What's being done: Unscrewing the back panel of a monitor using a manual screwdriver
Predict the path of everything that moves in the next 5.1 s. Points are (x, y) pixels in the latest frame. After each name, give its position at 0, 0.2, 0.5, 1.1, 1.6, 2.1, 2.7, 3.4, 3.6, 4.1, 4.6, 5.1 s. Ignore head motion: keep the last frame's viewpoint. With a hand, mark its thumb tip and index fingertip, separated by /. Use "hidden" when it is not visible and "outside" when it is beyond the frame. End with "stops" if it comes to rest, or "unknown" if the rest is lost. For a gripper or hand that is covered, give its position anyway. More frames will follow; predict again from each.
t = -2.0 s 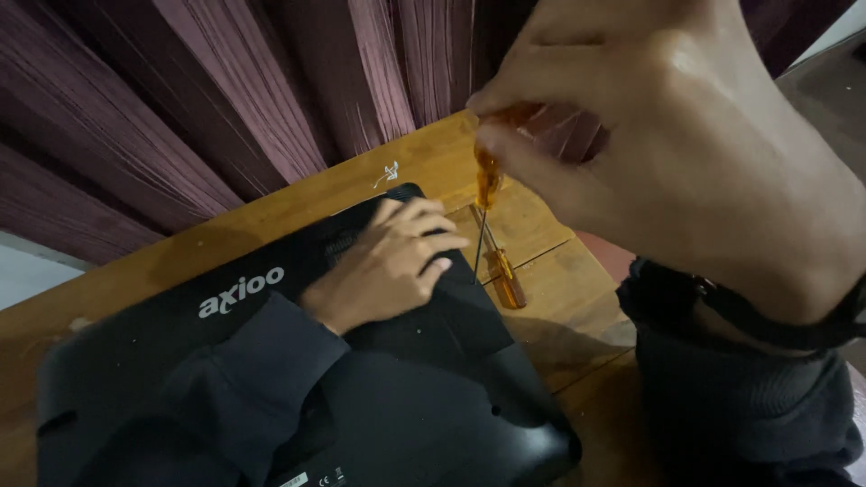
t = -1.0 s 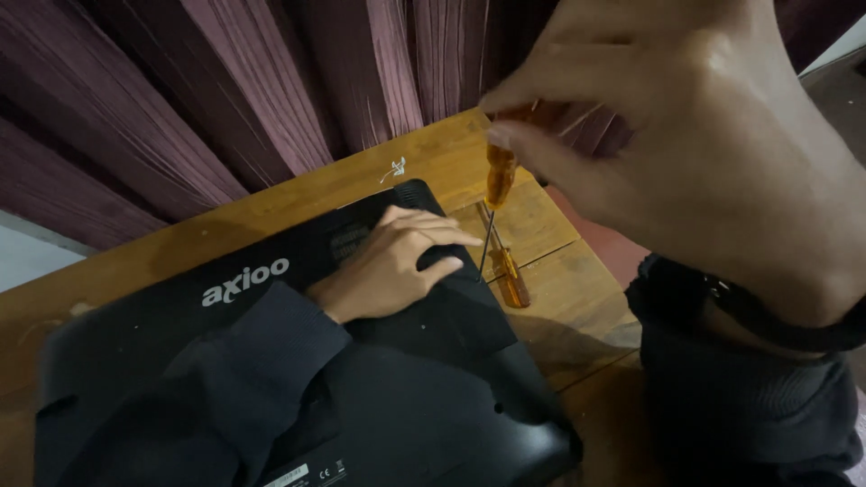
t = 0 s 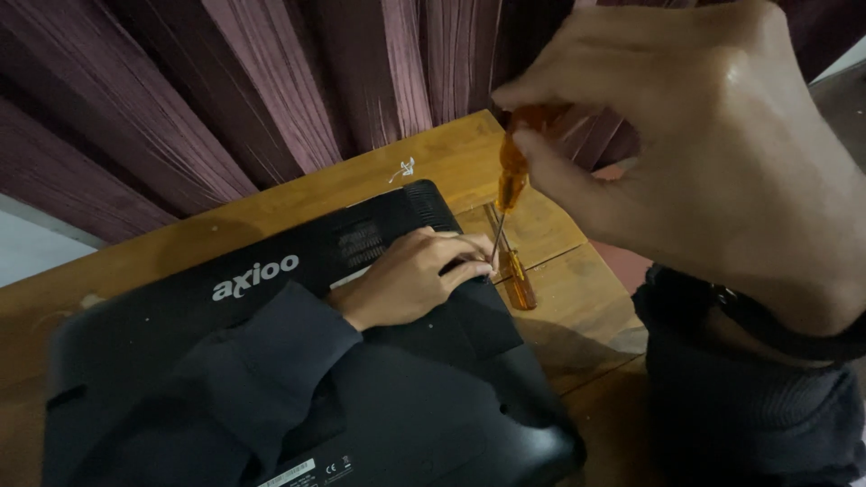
right hand: (515, 124)/(509, 98) (491, 125)/(517, 124) (517, 118)/(513, 97) (496, 141)/(500, 125) (481, 146)/(502, 134) (487, 134)/(498, 129) (496, 134)/(504, 127) (505, 128)/(510, 120) (501, 139)/(513, 141) (498, 134)/(515, 138) (498, 143)/(509, 129) (502, 143)/(496, 114)

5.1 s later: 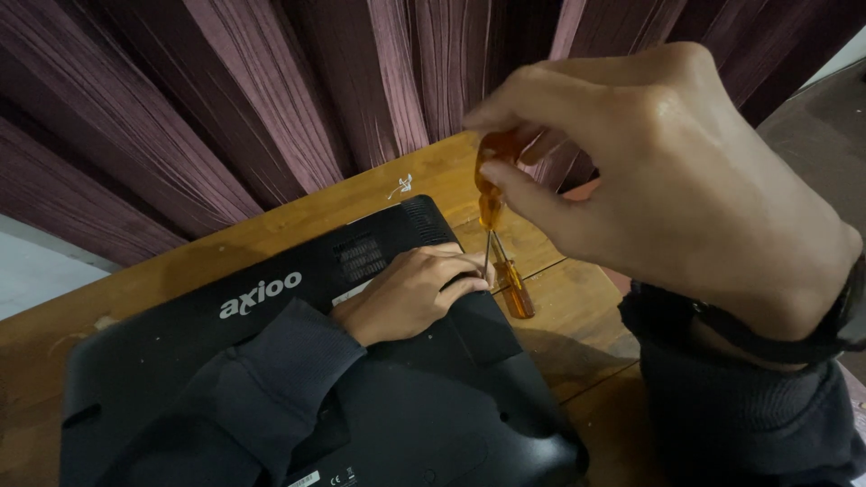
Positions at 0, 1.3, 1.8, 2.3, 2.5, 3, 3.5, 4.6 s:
right hand: (485, 163)/(477, 136) (484, 153)/(468, 123) (493, 148)/(490, 132) (496, 146)/(484, 136) (473, 162)/(484, 149) (478, 165)/(498, 163) (487, 157)/(483, 142) (472, 164)/(477, 153)

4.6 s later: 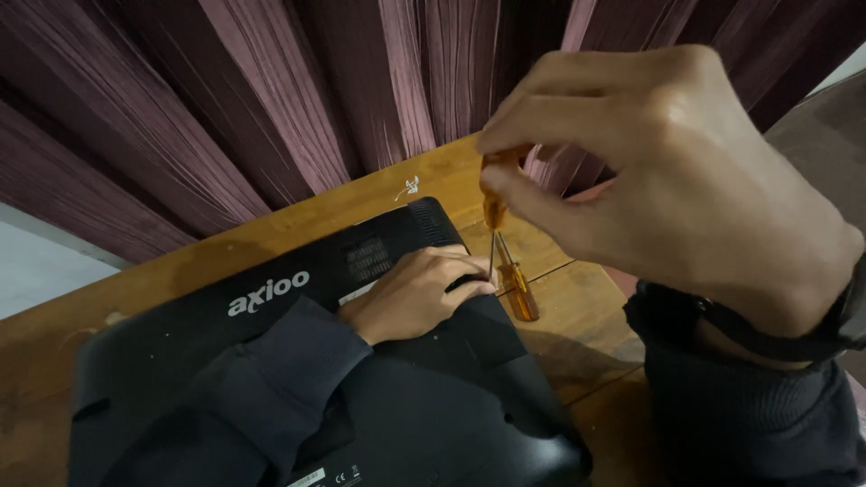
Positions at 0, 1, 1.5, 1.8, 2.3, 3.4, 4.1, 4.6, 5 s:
left hand: (494, 285)/(493, 290) (494, 284)/(495, 290) (485, 297)/(498, 271) (487, 298)/(500, 279) (486, 300)/(505, 281) (489, 290)/(500, 285) stops
right hand: (482, 166)/(487, 154) (484, 189)/(484, 135) (501, 174)/(492, 124) (489, 189)/(488, 129) (491, 179)/(477, 127) (494, 152)/(482, 122) (487, 172)/(477, 128) (491, 174)/(482, 122) (487, 166)/(483, 124)

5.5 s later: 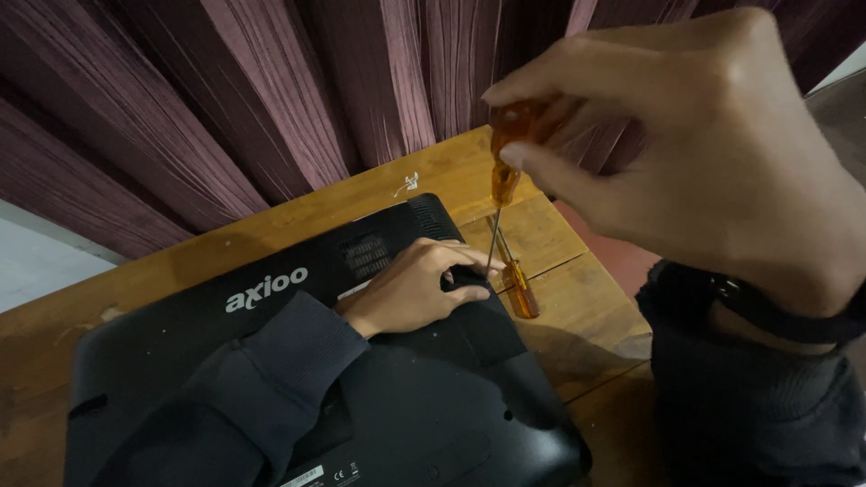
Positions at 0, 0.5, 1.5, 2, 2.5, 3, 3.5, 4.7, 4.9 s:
orange-handled screwdriver: (505, 180) (511, 169) hidden hidden (487, 73) (404, 78) (399, 73) (409, 49) (414, 52)
left hand: (491, 293)/(504, 267) (487, 278)/(489, 276) (349, 348)/(359, 342) (331, 441)/(329, 440) (323, 274)/(331, 249) (435, 173)/(440, 175) (440, 169)/(440, 176) (429, 179)/(438, 179) (429, 176)/(440, 180)
right hand: (503, 143)/(502, 96) (520, 111)/(523, 62) unknown

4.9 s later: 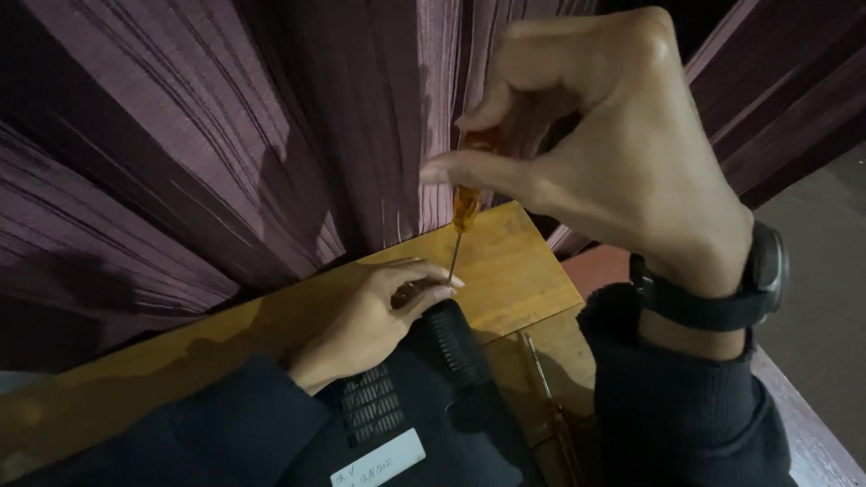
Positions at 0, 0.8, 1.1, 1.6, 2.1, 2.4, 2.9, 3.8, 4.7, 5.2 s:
orange-handled screwdriver: (467, 200) (463, 207) (455, 218) (454, 219) (466, 216) (464, 216) (469, 217) (465, 219) stops
right hand: (419, 169)/(487, 145) (432, 177)/(487, 143) (433, 195)/(464, 151) (420, 200)/(441, 160) (445, 194)/(479, 158) (445, 190)/(475, 156) (440, 180)/(474, 160) (441, 180)/(471, 167) (442, 179)/(472, 169) (438, 188)/(466, 166)

